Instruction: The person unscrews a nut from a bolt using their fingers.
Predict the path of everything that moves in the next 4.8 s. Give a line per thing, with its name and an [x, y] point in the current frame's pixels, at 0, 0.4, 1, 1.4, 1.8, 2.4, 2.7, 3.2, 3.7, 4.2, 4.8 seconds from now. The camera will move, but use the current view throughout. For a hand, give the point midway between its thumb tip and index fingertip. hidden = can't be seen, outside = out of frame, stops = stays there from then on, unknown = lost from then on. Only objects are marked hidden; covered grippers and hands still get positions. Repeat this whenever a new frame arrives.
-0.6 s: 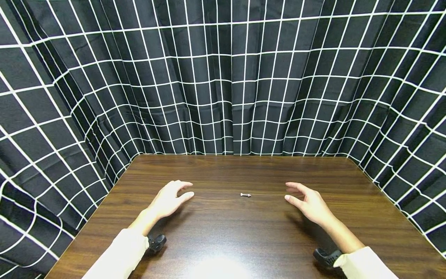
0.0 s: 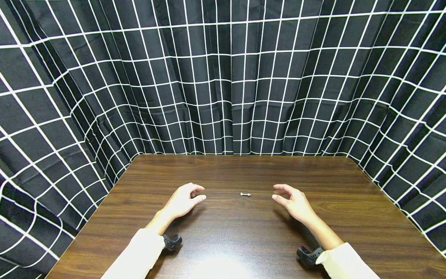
small silver bolt: [245, 195] [245, 195] [245, 195] [245, 195] [245, 195] [245, 194] [245, 195] [245, 196] [244, 192] [241, 187] [240, 184]
small silver nut: [249, 195] [249, 195] [249, 195] [249, 195] [249, 195] [250, 195] [250, 195] [250, 196] [248, 193] [246, 187] [244, 183]
left hand: [209, 194] [218, 193] [232, 196] [238, 195] [242, 195] [246, 195] [246, 196] [246, 197] [245, 193] [242, 187] [241, 184]
right hand: [278, 192] [273, 193] [264, 194] [261, 193] [258, 194] [256, 196] [255, 196] [254, 196] [253, 195] [250, 189] [250, 184]

